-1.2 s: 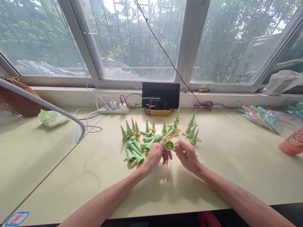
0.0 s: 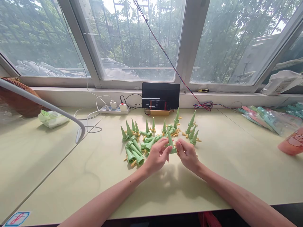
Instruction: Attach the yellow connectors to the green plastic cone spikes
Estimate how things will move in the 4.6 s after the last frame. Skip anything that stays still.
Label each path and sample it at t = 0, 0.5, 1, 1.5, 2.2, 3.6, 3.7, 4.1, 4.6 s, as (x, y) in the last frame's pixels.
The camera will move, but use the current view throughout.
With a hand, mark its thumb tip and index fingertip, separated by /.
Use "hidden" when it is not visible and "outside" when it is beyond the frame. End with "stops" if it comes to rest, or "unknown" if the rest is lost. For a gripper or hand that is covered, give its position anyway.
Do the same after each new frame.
green plastic cone spike: (171, 143) (172, 144) (172, 143) (172, 145) (175, 151) (173, 145) (171, 148) (173, 149) (171, 145)
left hand: (173, 146)/(177, 145) (172, 148)/(177, 140) (166, 140)/(167, 157) (170, 141)/(173, 160) (175, 149)/(172, 154) (168, 139)/(170, 156) (168, 139)/(171, 158) (172, 143)/(169, 156) (172, 150)/(175, 148)

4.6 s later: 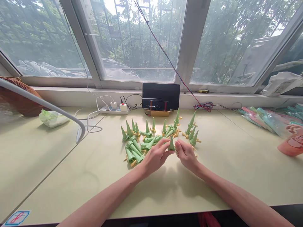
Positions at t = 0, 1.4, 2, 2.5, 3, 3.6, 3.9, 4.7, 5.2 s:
green plastic cone spike: (171, 145) (174, 150) (172, 147) (171, 146) (171, 150) (167, 163) (163, 152) (163, 152) hidden
yellow connector valve: hidden hidden hidden (175, 151) (176, 151) (170, 154) (168, 154) hidden hidden
left hand: (172, 151)/(175, 148) (175, 148)/(170, 150) (174, 149)/(170, 150) (173, 149)/(171, 148) (173, 154)/(174, 145) (166, 151)/(168, 148) (176, 165)/(182, 163) (187, 190)/(179, 194) (188, 192)/(179, 197)
right hand: (176, 142)/(181, 152) (177, 141)/(182, 151) (177, 141)/(180, 151) (176, 141)/(179, 151) (181, 135)/(178, 144) (179, 136)/(177, 145) (178, 137)/(177, 145) (164, 155)/(160, 158) (160, 165)/(152, 164)

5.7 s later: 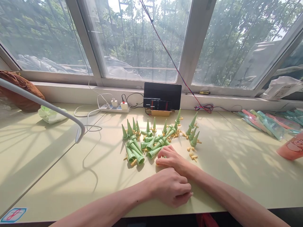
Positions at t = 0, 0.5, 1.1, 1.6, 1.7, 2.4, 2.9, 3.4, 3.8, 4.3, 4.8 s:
green plastic cone spike: hidden hidden (167, 156) (168, 167) (168, 167) (168, 167) (168, 165) (169, 164) (169, 164) (167, 159) (167, 158)
small yellow screw cap: (157, 164) (164, 155) (173, 144) (174, 145) (174, 145) (172, 145) hidden hidden hidden hidden hidden
left hand: (189, 193)/(178, 197) (177, 159)/(173, 168) (172, 150)/(173, 149) (171, 148)/(172, 151) (171, 148)/(173, 151) (168, 147)/(170, 150) (169, 146)/(169, 147) (167, 150)/(168, 149) (168, 150)/(170, 148) (165, 145)/(168, 143) (165, 144)/(168, 143)
right hand: (159, 163)/(160, 168) (171, 146)/(170, 147) (176, 144)/(175, 144) (177, 144)/(175, 145) (177, 144)/(176, 145) (175, 146)/(172, 147) (178, 141)/(176, 142) (176, 141)/(174, 142) (176, 141)/(174, 142) (177, 140)/(178, 144) (176, 142)/(177, 147)

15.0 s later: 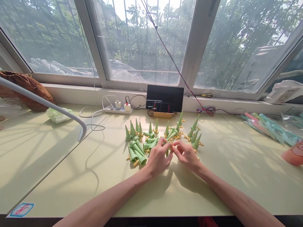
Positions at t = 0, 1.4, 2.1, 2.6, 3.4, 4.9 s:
right hand: (173, 148)/(172, 149) (173, 146)/(177, 154) (173, 148)/(173, 150) (173, 148)/(176, 153) (172, 149)/(172, 149) (173, 148)/(172, 149)

